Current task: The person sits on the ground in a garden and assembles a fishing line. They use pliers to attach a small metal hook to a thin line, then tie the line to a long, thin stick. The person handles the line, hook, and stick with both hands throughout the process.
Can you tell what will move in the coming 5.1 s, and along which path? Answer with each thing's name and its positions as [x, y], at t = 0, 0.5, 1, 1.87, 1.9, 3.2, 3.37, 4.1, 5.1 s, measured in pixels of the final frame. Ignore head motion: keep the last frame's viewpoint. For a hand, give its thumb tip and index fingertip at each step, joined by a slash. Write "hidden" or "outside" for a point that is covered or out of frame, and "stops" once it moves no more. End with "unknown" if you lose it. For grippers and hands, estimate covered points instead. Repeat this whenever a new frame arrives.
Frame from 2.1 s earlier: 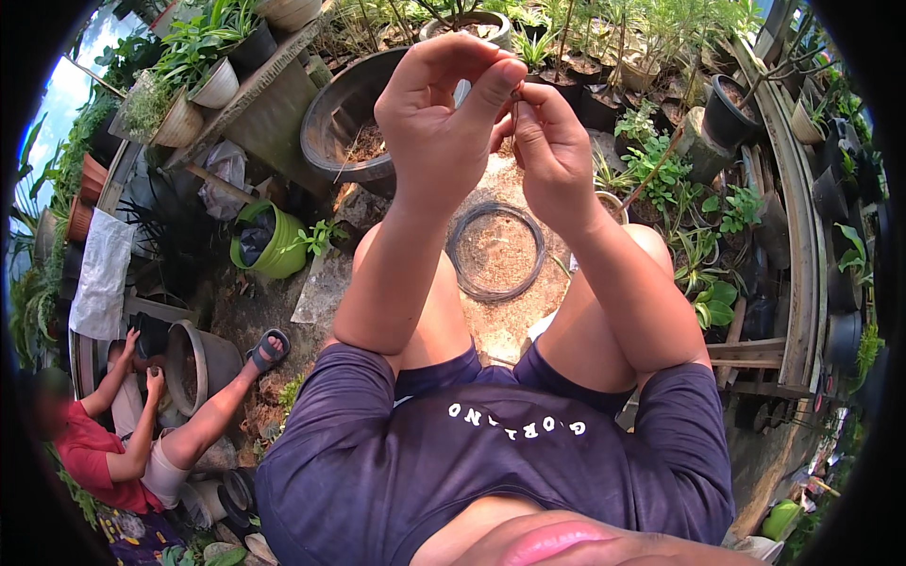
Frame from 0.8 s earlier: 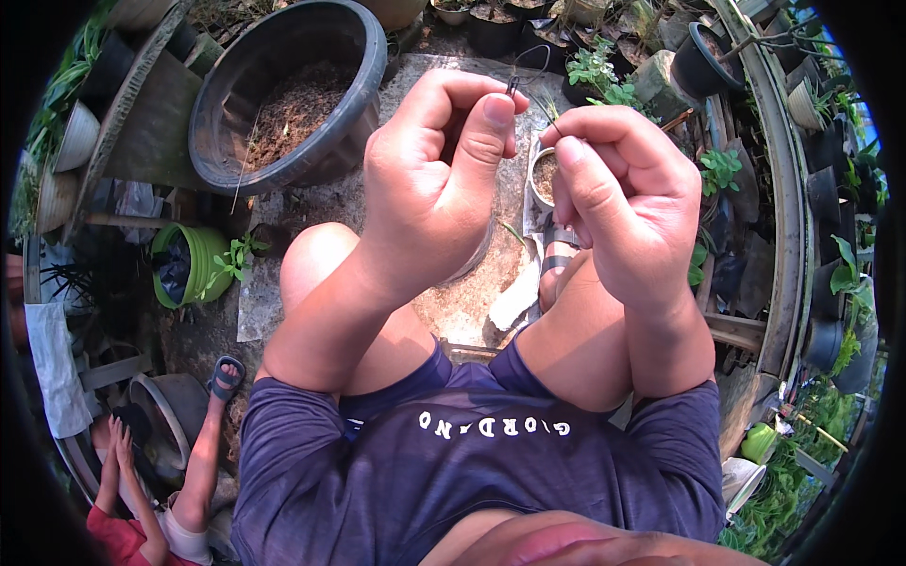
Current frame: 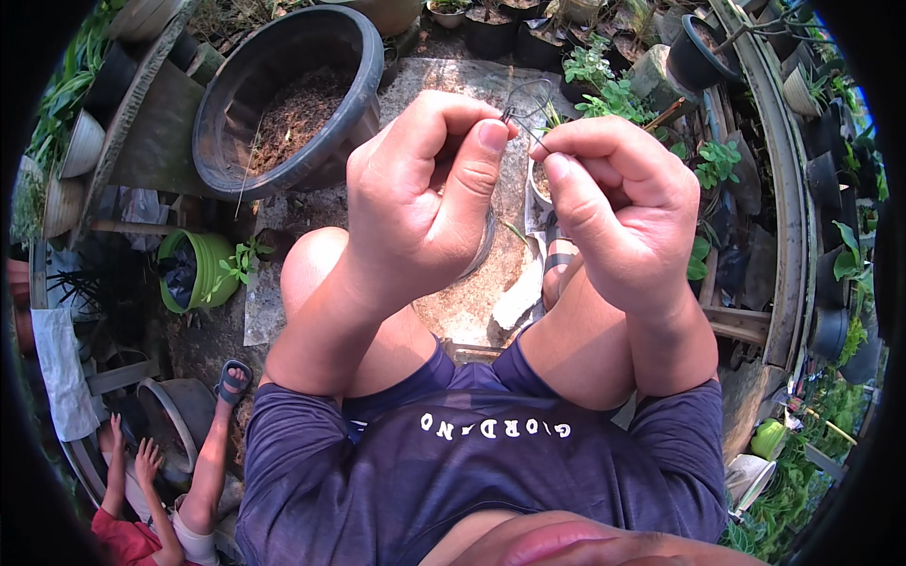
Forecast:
thin dark wire-like line: [521, 110] [530, 128] [538, 160] [569, 170] [570, 170] [585, 197] [585, 196] [591, 207] [574, 174]
left hand: [501, 129]/[494, 129] [508, 142]/[496, 144] [518, 164]/[504, 161] [544, 176]/[533, 155] [546, 179]/[535, 155] [564, 210]/[559, 174] [555, 210]/[559, 175] [563, 223]/[574, 188] [547, 203]/[550, 162]
right hand: [549, 171]/[543, 156] [560, 176]/[563, 146] [580, 197]/[564, 177] [618, 221]/[600, 197] [620, 222]/[601, 198] [633, 241]/[616, 211] [635, 238]/[615, 211] [633, 243]/[618, 218] [586, 229]/[574, 205]

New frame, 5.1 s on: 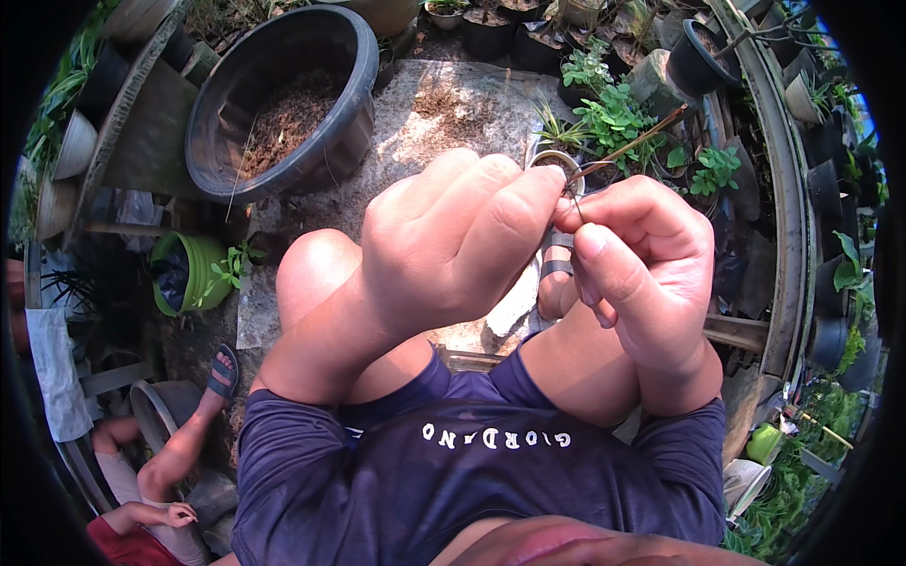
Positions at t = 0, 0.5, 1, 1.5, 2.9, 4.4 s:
thin dark wire-like line: [573, 187] [576, 189] [578, 194] [576, 197] [546, 233] [550, 262]
left hand: [544, 217]/[548, 174] [534, 190]/[548, 169] [535, 192]/[554, 174] [551, 201]/[546, 198] [535, 241]/[520, 241] [550, 287]/[529, 295]
right hand: [586, 247]/[573, 221] [589, 237]/[574, 217] [581, 238]/[566, 218] [579, 237]/[568, 217] [567, 235]/[572, 226] [553, 247]/[549, 237]

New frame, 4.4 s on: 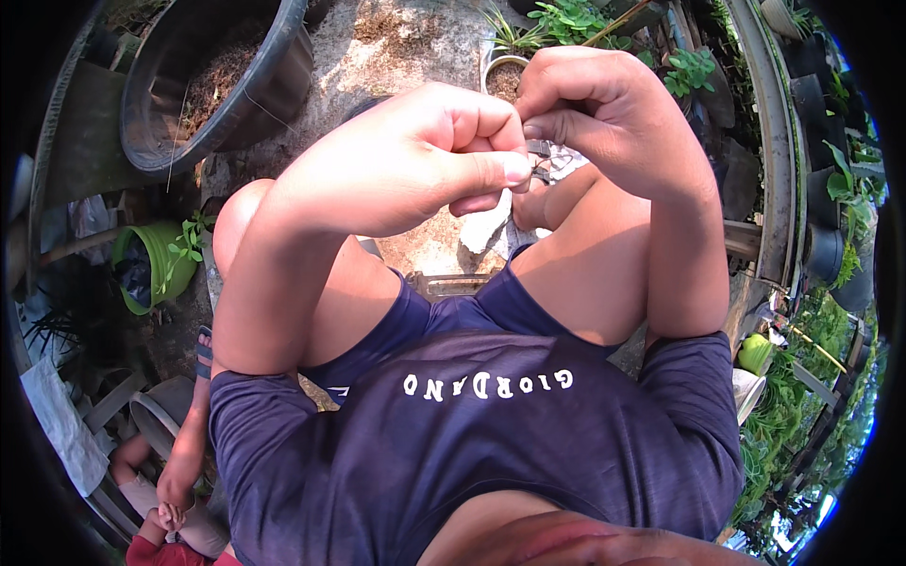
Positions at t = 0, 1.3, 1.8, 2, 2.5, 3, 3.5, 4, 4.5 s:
thin dark wire-like line: [528, 141] [515, 84] [528, 62] [537, 57] [517, 60] [510, 29] outside outside outside
left hand: [533, 168]/[508, 183] [508, 96]/[500, 109] [508, 46]/[516, 63] [516, 56]/[532, 44] [504, 66]/[518, 55] [479, 35]/[494, 29] [405, 3]/[422, 5] outside outside
right hand: [528, 127]/[521, 116] [533, 82]/[529, 85] [545, 92]/[547, 78] [539, 101]/[545, 100] [520, 101]/[527, 101] [553, 50]/[580, 35] [744, 34]/[742, 6] [595, 55]/outside [461, 132]/[424, 147]

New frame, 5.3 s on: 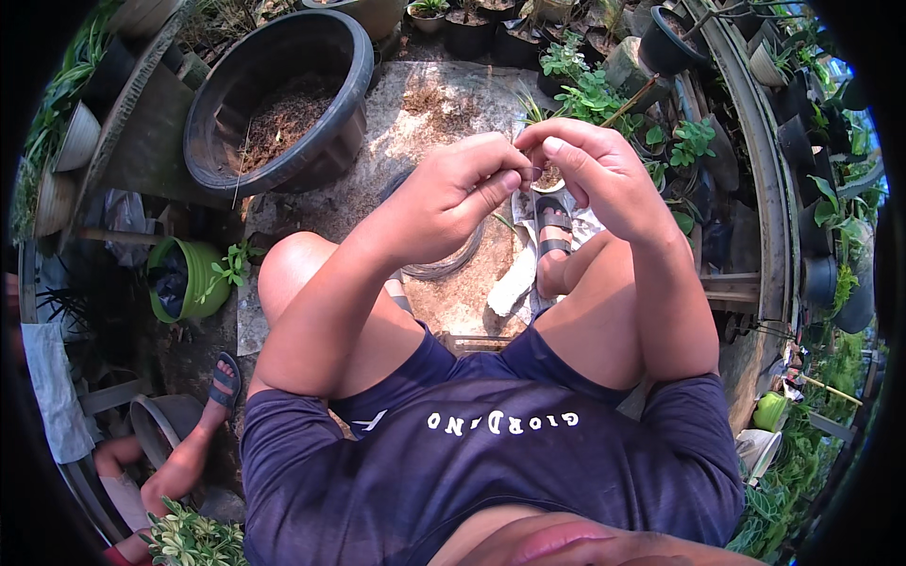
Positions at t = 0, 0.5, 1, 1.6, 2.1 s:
thin dark wire-like line: [534, 164] [540, 203] [525, 146] [475, 112] [479, 119]
left hand: [518, 180]/[523, 180] [519, 214]/[528, 232] [496, 155]/[521, 166] [454, 129]/[470, 135] [450, 136]/[466, 135]
right hand: [543, 156]/[516, 141] [587, 87]/[587, 86] [520, 152]/[496, 124] [482, 105]/[459, 81] [492, 108]/[449, 108]

